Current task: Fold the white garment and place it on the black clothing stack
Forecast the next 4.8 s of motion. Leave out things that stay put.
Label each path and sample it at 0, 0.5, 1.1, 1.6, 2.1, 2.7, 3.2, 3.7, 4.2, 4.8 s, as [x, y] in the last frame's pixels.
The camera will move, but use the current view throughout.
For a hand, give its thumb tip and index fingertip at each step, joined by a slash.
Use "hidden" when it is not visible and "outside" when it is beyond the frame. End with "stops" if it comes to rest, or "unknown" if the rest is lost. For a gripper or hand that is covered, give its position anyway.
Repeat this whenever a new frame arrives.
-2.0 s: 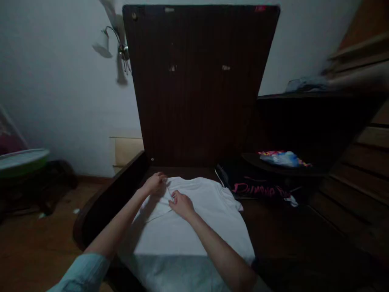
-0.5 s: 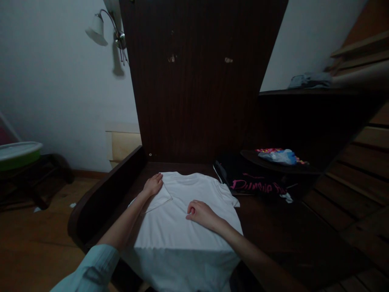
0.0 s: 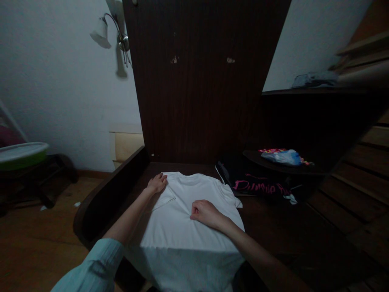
white T-shirt: [187, 223] [186, 223] [185, 223] [181, 223] [174, 223] stops
left hand: [165, 179]/[166, 176] [165, 180]/[165, 175] [160, 183]/[159, 177] [171, 184]/[170, 177] [157, 186]/[156, 180] [196, 191]/[193, 195] [196, 186]/[193, 188] [193, 186]/[192, 186] [196, 187]/[197, 187] [202, 193]/[205, 188]
right hand: [192, 217]/[193, 218] [195, 208]/[194, 209] [203, 195]/[206, 185] [198, 197]/[201, 187] [211, 191]/[211, 185] [216, 187]/[211, 183] [217, 184]/[218, 186] [215, 184]/[213, 181] [217, 187]/[217, 176] [224, 173]/[215, 165]

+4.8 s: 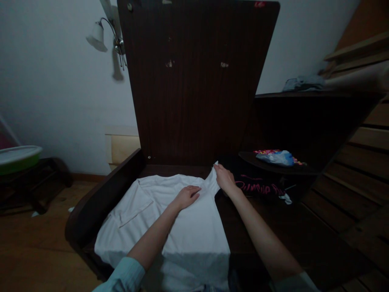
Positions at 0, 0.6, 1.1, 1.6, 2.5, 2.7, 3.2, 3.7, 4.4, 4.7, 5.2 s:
left hand: [198, 195]/[202, 190] [189, 184]/[188, 178] [186, 184]/[189, 179] [187, 189]/[186, 185] [195, 184]/[198, 180] [194, 187]/[199, 179] [195, 185]/[199, 177] [194, 186]/[201, 182] [197, 190]/[203, 187] [197, 190]/[203, 187] [198, 193]/[202, 189]
right hand: [220, 174]/[211, 167] [204, 196]/[202, 196] [210, 205]/[207, 205] [212, 209]/[210, 208] [211, 208]/[207, 207] [213, 209]/[207, 207] [216, 209]/[208, 209] [218, 209]/[211, 210] [202, 218]/[203, 216] [205, 214]/[203, 216] [203, 203]/[201, 200]

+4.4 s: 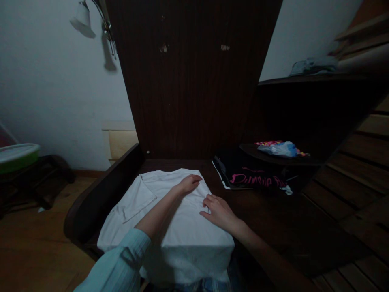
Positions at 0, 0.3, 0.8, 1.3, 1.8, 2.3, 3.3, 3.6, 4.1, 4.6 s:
white T-shirt: [170, 220] [170, 220] [170, 220] [171, 221] [171, 223] [172, 223] [174, 223] [172, 223] [175, 221] [185, 217]
left hand: [197, 184]/[203, 181] [197, 184]/[203, 181] [198, 187]/[202, 182] [181, 203]/[187, 200] [165, 191]/[169, 191] [150, 185]/[149, 180] [138, 181]/[141, 176] [142, 184]/[144, 179] [153, 195]/[149, 186] [166, 185]/[161, 179]
right hand: [202, 212]/[204, 210] [205, 207]/[203, 209] [203, 197]/[201, 195] [202, 205]/[200, 194] [204, 206]/[201, 195] [183, 196]/[183, 186] [158, 198]/[155, 199] [161, 205]/[157, 197] [190, 200]/[191, 190] [199, 188]/[200, 182]

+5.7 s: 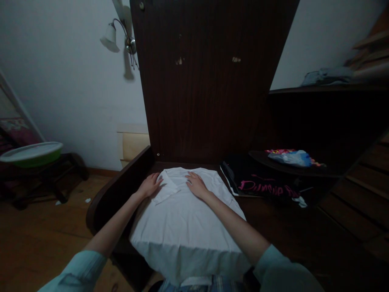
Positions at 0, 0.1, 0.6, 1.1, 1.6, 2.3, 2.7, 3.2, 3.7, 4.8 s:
white T-shirt: [190, 221] [190, 220] [190, 220] [189, 221] [200, 222] stops
left hand: [162, 179]/[159, 174] [156, 185]/[154, 179] [144, 197]/[144, 197] [154, 190]/[152, 192] [177, 206]/[176, 200] [146, 241]/[147, 242] [176, 252]/[183, 244] [186, 217]/[188, 217] [189, 194]/[187, 185] [189, 196]/[187, 187]
right hand: [187, 183]/[185, 177] [177, 191]/[174, 183] [171, 199]/[169, 191] [171, 199]/[168, 193] [181, 189]/[177, 188] [180, 190]/[176, 188] [185, 184]/[179, 181] [186, 185]/[183, 181] [189, 182]/[185, 181] [178, 174]/[175, 172]

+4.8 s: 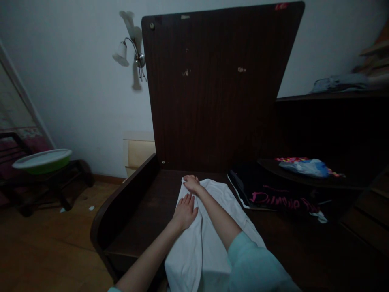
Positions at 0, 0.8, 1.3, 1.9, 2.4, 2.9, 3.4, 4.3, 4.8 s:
white T-shirt: [208, 235] [207, 230] [206, 233] [204, 235] [205, 232] [205, 234] [201, 234] [198, 235] [192, 234]
left hand: [196, 208]/[193, 198] [196, 208]/[194, 198] [196, 206]/[190, 196] [190, 202]/[187, 192] [203, 204]/[201, 193] [203, 204]/[201, 193] [203, 207]/[204, 210] [204, 191]/[205, 192] [198, 189]/[198, 186]
right hand: [184, 184]/[181, 181] [183, 180]/[181, 179] [186, 176]/[188, 170] [209, 196]/[213, 188] [215, 190]/[217, 179] [221, 193]/[221, 191] [198, 184]/[200, 188] [247, 253]/[251, 263] [202, 248]/[203, 256]

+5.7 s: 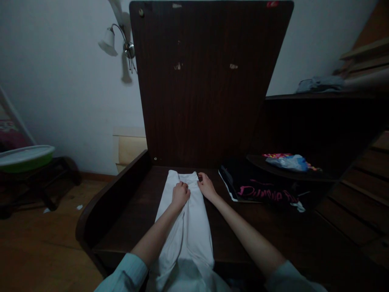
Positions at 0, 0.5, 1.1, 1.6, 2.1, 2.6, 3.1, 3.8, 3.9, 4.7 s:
white T-shirt: [184, 227] [185, 227] [186, 228] [185, 227] [183, 230] [182, 230] [183, 229] [187, 226] [189, 224] [197, 217]
left hand: [187, 190]/[188, 189] [189, 193]/[189, 191] [188, 193]/[191, 190] [191, 194]/[192, 187] [185, 199]/[190, 193] [181, 221]/[185, 208] [183, 240]/[187, 221] [189, 230]/[189, 213] [191, 224]/[191, 209] [194, 192]/[194, 184]
right hand: [198, 183]/[195, 177] [195, 182]/[190, 182] [194, 181]/[191, 175] [198, 189]/[194, 187] [185, 222]/[185, 208] [184, 222]/[185, 207] [188, 240]/[185, 223] [193, 229]/[189, 215] [195, 223]/[191, 210] [197, 191]/[195, 184]

